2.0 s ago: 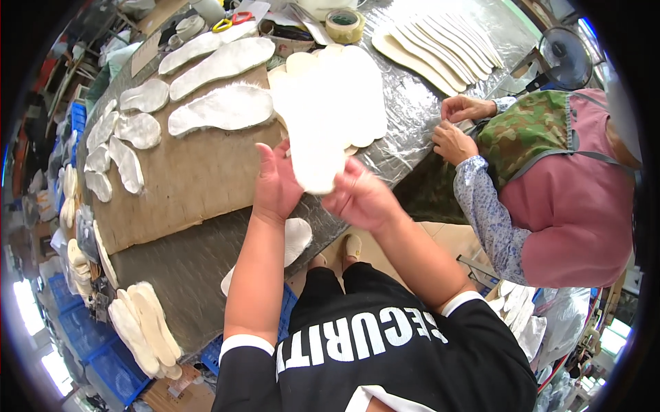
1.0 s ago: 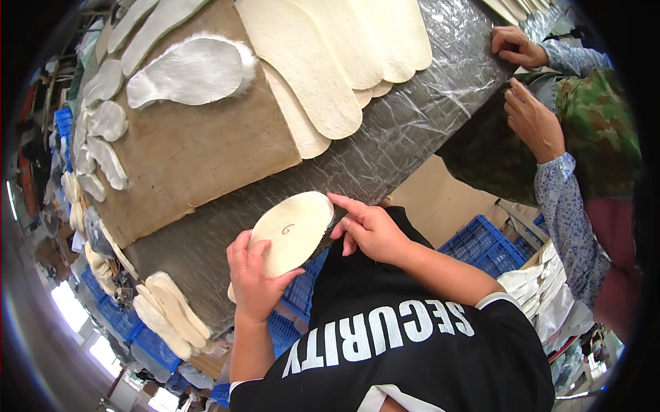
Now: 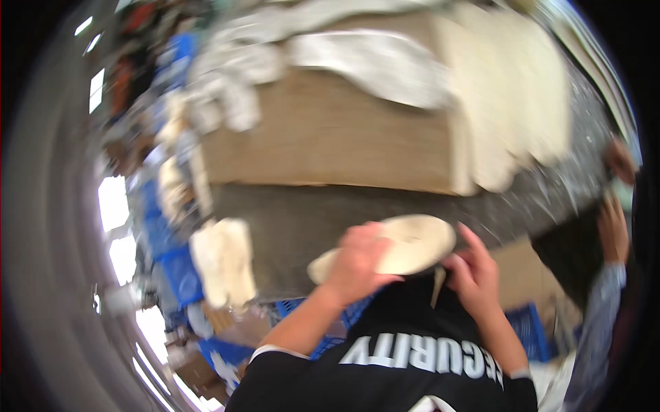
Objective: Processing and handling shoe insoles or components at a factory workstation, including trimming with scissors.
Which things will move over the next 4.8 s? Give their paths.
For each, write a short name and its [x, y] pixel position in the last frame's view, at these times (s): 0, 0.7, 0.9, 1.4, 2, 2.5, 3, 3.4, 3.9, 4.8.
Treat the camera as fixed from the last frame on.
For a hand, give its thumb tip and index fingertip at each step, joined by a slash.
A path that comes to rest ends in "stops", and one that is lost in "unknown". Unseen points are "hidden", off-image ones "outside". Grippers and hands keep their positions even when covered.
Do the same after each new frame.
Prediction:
cream felt insole: [397, 247] [396, 243] [395, 243] [387, 241] [392, 240] [393, 238] [394, 239] [394, 241] [399, 246] [412, 263]
left hand: [392, 280]/[386, 244] [389, 276]/[383, 240] [385, 278]/[379, 240] [376, 275]/[373, 238] [380, 272]/[377, 236] [386, 273]/[381, 237] [385, 273]/[382, 237] [386, 272]/[384, 238] [389, 277]/[387, 241] [377, 267]/[375, 261]
right hand: [445, 264]/[446, 232] [451, 263]/[448, 240] [453, 265]/[451, 239] [437, 262]/[435, 237] [431, 267]/[426, 245] [418, 281]/[415, 263] [405, 298]/[394, 269] [403, 294]/[394, 273] [413, 291]/[410, 268] [434, 279]/[427, 254]

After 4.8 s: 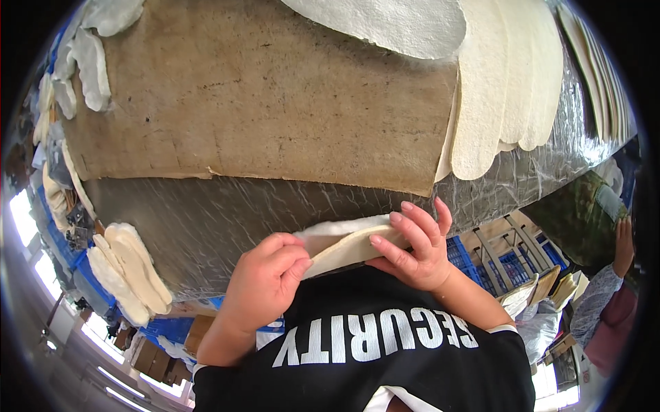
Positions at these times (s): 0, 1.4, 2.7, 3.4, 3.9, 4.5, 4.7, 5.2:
cream felt insole: [349, 250] [354, 246] [342, 231] [320, 247] [310, 250] [308, 266] [299, 261] [303, 251]
white fur insole: [335, 228] [353, 226] [335, 205] [275, 242] [268, 241] [289, 241] [275, 238] [265, 237]
left hand: [306, 264]/[301, 255] [334, 244]/[333, 237] [240, 253]/[245, 243] [260, 249]/[268, 255] [260, 243]/[268, 248] [268, 239]/[273, 242] [263, 239]/[268, 242] [255, 253]/[264, 255]
right hand: [374, 258]/[368, 240] [372, 252]/[366, 237] [297, 277]/[268, 259] [312, 271]/[275, 267] [312, 265]/[261, 247] [318, 269]/[272, 255] [315, 267]/[266, 249] [318, 259]/[268, 236]

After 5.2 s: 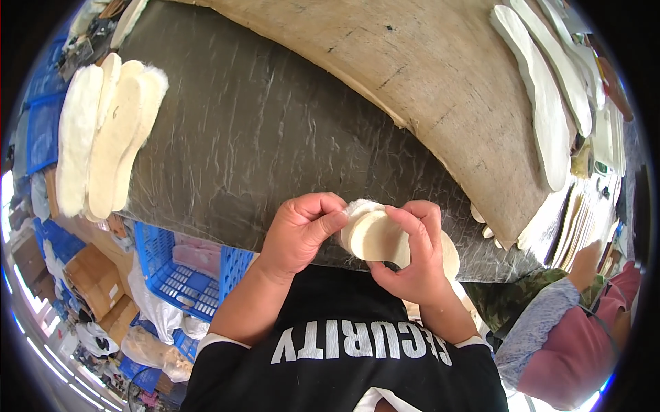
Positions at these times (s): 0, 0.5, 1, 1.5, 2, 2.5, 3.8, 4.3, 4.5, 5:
cream felt insole: [390, 239] [391, 237] [386, 233] [369, 243] [355, 247] [373, 236] [388, 319] [387, 315] [390, 315] hidden
white fur insole: [359, 208] [364, 208] [364, 208] [358, 221] [345, 228] [359, 253] [384, 328] [380, 327] [380, 325] [368, 225]
left hand: [342, 216]/[342, 224] [350, 221]/[349, 229] [350, 224]/[346, 230] [322, 237]/[312, 236] [325, 244]/[314, 235] [328, 209]/[330, 188] [370, 316]/[386, 297] [376, 319]/[379, 305] [375, 314]/[374, 306] [340, 247]/[348, 186]
right hand: [377, 255]/[386, 209] [377, 255]/[387, 208] [371, 250]/[382, 204] [363, 254]/[370, 212] [358, 244]/[365, 233] [370, 207]/[365, 211] [324, 266]/[320, 273] [321, 281]/[316, 293] [331, 277]/[321, 288] [393, 251]/[412, 218]

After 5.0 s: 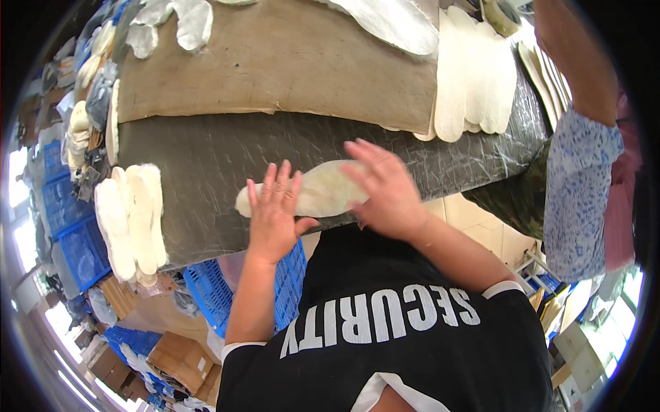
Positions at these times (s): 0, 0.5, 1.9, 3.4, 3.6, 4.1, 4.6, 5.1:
cream felt insole: hidden hidden [323, 217] [367, 220] [366, 223] [373, 231] [373, 247] [321, 206]
white fur insole: [322, 191] [325, 186] [340, 250] [384, 256] [383, 255] [388, 266] [383, 278] [375, 270]
left hand: [316, 220]/[293, 171] [321, 220]/[305, 169] [323, 201]/[316, 175] [363, 244]/[368, 243] [362, 242]/[366, 240] [367, 250]/[371, 248] [361, 255]/[365, 247] [364, 250]/[364, 242]
right hand: [354, 200]/[349, 165] [355, 210]/[369, 154] [351, 238]/[353, 202] [386, 251]/[384, 232] [387, 252]/[386, 233] [386, 249]/[383, 233] [376, 269]/[377, 253] [380, 247]/[380, 242]

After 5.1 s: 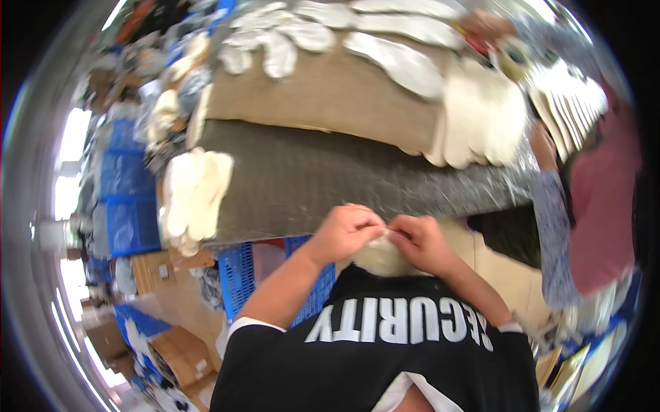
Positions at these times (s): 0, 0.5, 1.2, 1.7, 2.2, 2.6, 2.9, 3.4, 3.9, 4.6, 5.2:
cream felt insole: [350, 206] [310, 171] [204, 190] stops
white fur insole: [384, 255] [330, 190] hidden hidden hidden hidden hidden hidden hidden hidden hidden
white fur insole: [397, 64] [397, 64] [399, 60] [390, 65] [403, 170] [440, 187] [426, 191] [497, 187] stops
cream felt insole: [459, 113] [459, 113] [459, 113] [459, 113] [459, 113] [459, 113] [459, 113] [439, 112] [489, 86] [444, 160] [423, 237]
left hand: [376, 233]/[378, 229] [289, 219]/[264, 190] [273, 148]/[267, 134] [339, 113]/[334, 99] [333, 182]/[343, 177] [350, 210]/[363, 190] [337, 201]/[342, 190] [416, 180]/[425, 163] [420, 166]/[421, 147] [437, 174]/[446, 166] [400, 242]/[416, 247]
right hand: [390, 237]/[391, 235] [382, 168]/[368, 159] [429, 107]/[434, 93] [413, 134]/[416, 125] [402, 191]/[410, 188] [426, 217]/[425, 213] [473, 181]/[470, 173] [447, 160]/[445, 151] [519, 109]/[520, 106] [472, 197]/[484, 172] [460, 199]/[453, 195]

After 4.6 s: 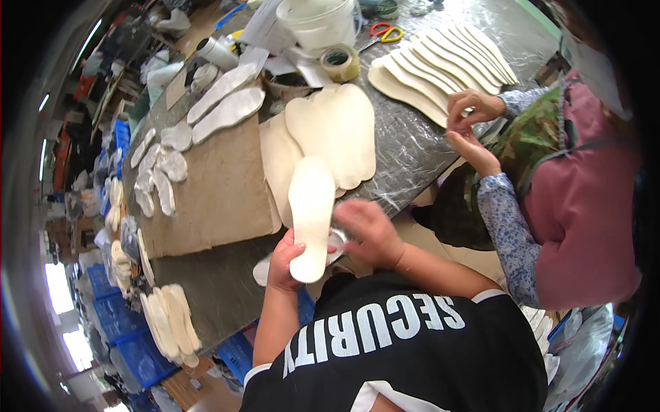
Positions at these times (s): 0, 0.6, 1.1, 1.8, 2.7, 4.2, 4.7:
white fur insole: [332, 245] [332, 245] [276, 256] [265, 272] [301, 249] [308, 248] [275, 244]
cream felt insole: [310, 216] [321, 292] [293, 311] [269, 317] [276, 274] stops
left hand: [298, 244]/[313, 222] [296, 313]/[329, 299] [267, 344]/[303, 332] [239, 348]/[275, 332] [259, 300]/[258, 279] [259, 297]/[262, 275] [270, 301]/[268, 280]
right hand: [342, 241]/[338, 215] [339, 244]/[330, 245] [294, 266]/[284, 254] [266, 296]/[253, 287] [319, 277]/[311, 258] [315, 280]/[308, 258] [299, 298]/[294, 265]

